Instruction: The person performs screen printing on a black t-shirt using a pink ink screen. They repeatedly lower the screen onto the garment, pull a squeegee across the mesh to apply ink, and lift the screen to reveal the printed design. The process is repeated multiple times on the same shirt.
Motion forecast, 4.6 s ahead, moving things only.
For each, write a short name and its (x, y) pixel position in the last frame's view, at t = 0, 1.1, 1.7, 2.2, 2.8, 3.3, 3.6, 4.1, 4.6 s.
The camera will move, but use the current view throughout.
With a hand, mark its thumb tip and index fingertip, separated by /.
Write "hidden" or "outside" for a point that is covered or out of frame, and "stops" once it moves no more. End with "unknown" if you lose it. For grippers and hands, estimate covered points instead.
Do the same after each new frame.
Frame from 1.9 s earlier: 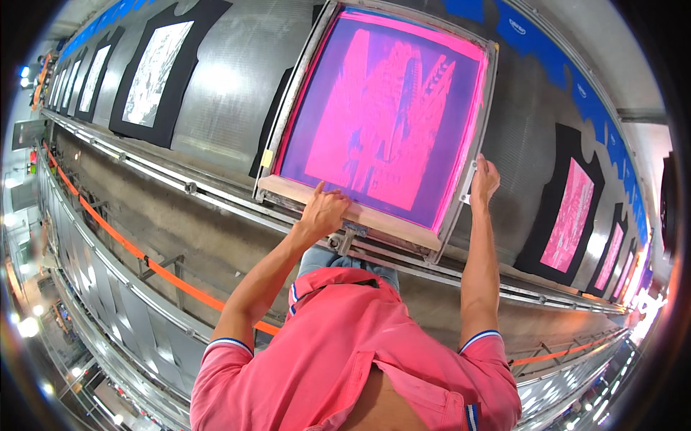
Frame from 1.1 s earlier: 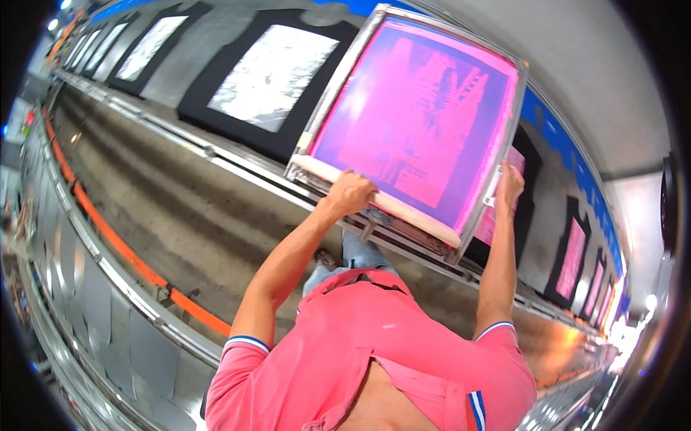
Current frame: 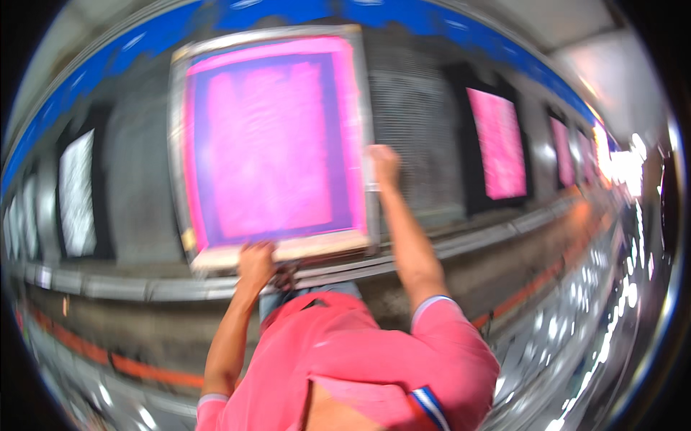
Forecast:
metal-framed printing screen with pink mesh: (272, 149) (265, 145) (254, 149) (250, 149) (257, 147) (273, 154) stops
wooden squeegee: (283, 250) (268, 241) (246, 244) (246, 251) (253, 246) (280, 229) (280, 224) (268, 146) (268, 56)
left hand: (268, 254)/(272, 249) (260, 245)/(258, 237) (238, 248)/(238, 238) (236, 256)/(240, 240) (237, 255)/(243, 236) (264, 230)/(263, 229) (264, 231)/(265, 227) (255, 148)/(257, 146) (218, 68)/(219, 63)
right hand: (367, 147)/(368, 146) (352, 145)/(351, 145) (331, 149)/(330, 150) (328, 156)/(328, 155) (337, 156)/(336, 152) (370, 145)/(369, 142) (374, 139)/(373, 139) (333, 128)/(332, 124) (330, 57)/(328, 51)

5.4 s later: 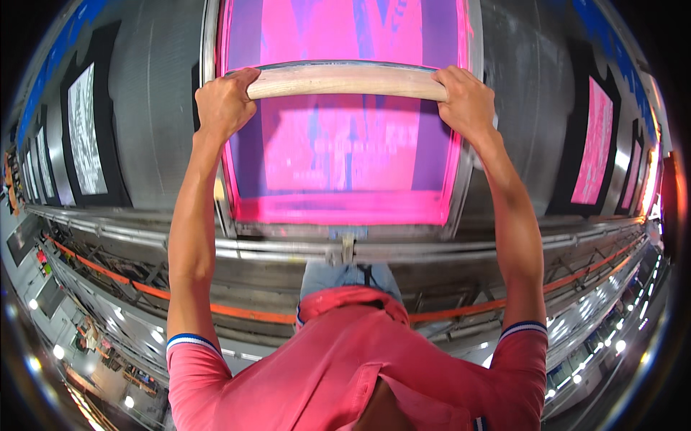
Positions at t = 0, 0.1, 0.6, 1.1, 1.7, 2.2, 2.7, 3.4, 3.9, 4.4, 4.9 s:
metal-framed printing screen with pink mesh: (341, 92) (341, 92) (341, 92) (341, 92) (341, 92) (341, 92) (341, 92) (341, 92) (341, 68) (341, 69) (304, 57)
wooden squeegee: (345, 81) (344, 114) (340, 213) (348, 196) outside (344, 6) (344, 176) (341, 198) (341, 208) (340, 207) (301, 219)
left hand: (241, 89)/(256, 70) (242, 127)/(256, 108) (261, 212)/(268, 200) (252, 190)/(264, 176) outside (235, 21)/(253, 2) (244, 182)/(259, 161) (304, 205)/(302, 195) (324, 215)/(330, 206) (320, 210)/(327, 201) (281, 226)/(289, 213)
right hand: (447, 91)/(438, 78) (443, 128)/(436, 114) (424, 216)/(417, 201) (447, 202)/(435, 185) outside (451, 26)/(433, 10) (437, 181)/(426, 161) (471, 124)/(490, 103) (479, 105)/(473, 101) (478, 96)/(475, 97) (501, 90)/(493, 89)

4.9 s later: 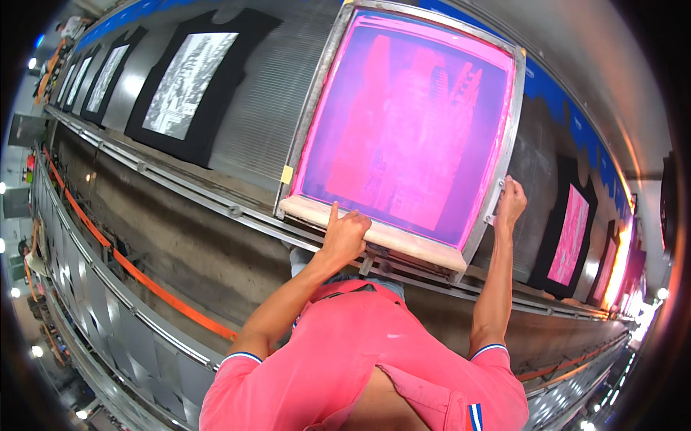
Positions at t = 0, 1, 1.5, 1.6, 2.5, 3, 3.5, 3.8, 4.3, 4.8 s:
metal-framed printing screen with pink mesh: (405, 131) (230, 83) (219, 88) (216, 88) (215, 88) (207, 88) (203, 86) stops
wooden squeegee: (373, 232) (189, 155) (179, 152) (177, 151) (173, 150) (166, 155) (161, 158) (160, 155) (158, 149) (158, 148)
left hand: (355, 233)/(364, 225) (171, 154)/(180, 146) (163, 151)/(170, 144) (163, 150)/(169, 143) (160, 146)/(167, 142) (146, 149)/(153, 142) stops
right hand: (507, 178)/(502, 179) (275, 96)/(283, 97) (252, 97)/(259, 99) (249, 96)/(257, 98) (251, 100)/(252, 101) (234, 102)/(237, 102) (227, 101)/(230, 102) (226, 100)/(228, 101) (227, 97)/(229, 99) (229, 96)/(233, 96)

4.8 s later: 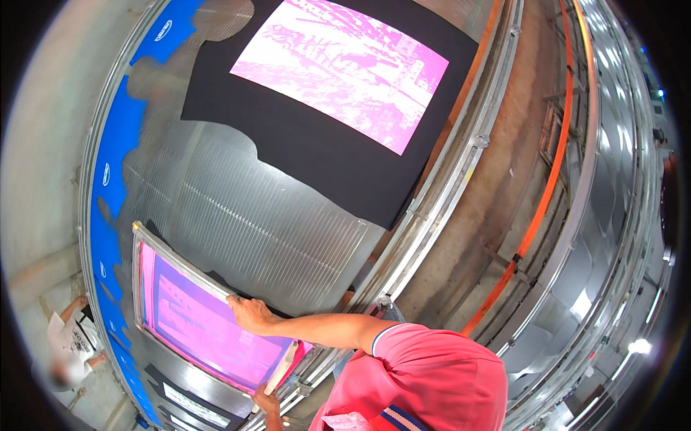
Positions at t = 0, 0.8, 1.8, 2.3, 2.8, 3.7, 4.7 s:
metal-framed printing screen with pink mesh: (211, 320) (219, 304) (237, 299) stops
wooden squeegee: (278, 373) (282, 356) (206, 332) (150, 287) (177, 311) (288, 374) (157, 298)
left hand: (273, 386)/(266, 382) (276, 372)/(275, 363) (208, 335)/(207, 330) (154, 316)/(152, 310) (174, 338)/(172, 327) (277, 390)/(269, 382) (159, 328)/(158, 321)
right hand: (233, 306)/(233, 300) (241, 279)/(242, 274) (207, 308)/(203, 295) (153, 249)/(151, 245) (181, 278)/(178, 277) (303, 354)/(301, 354) (155, 258)/(157, 254)

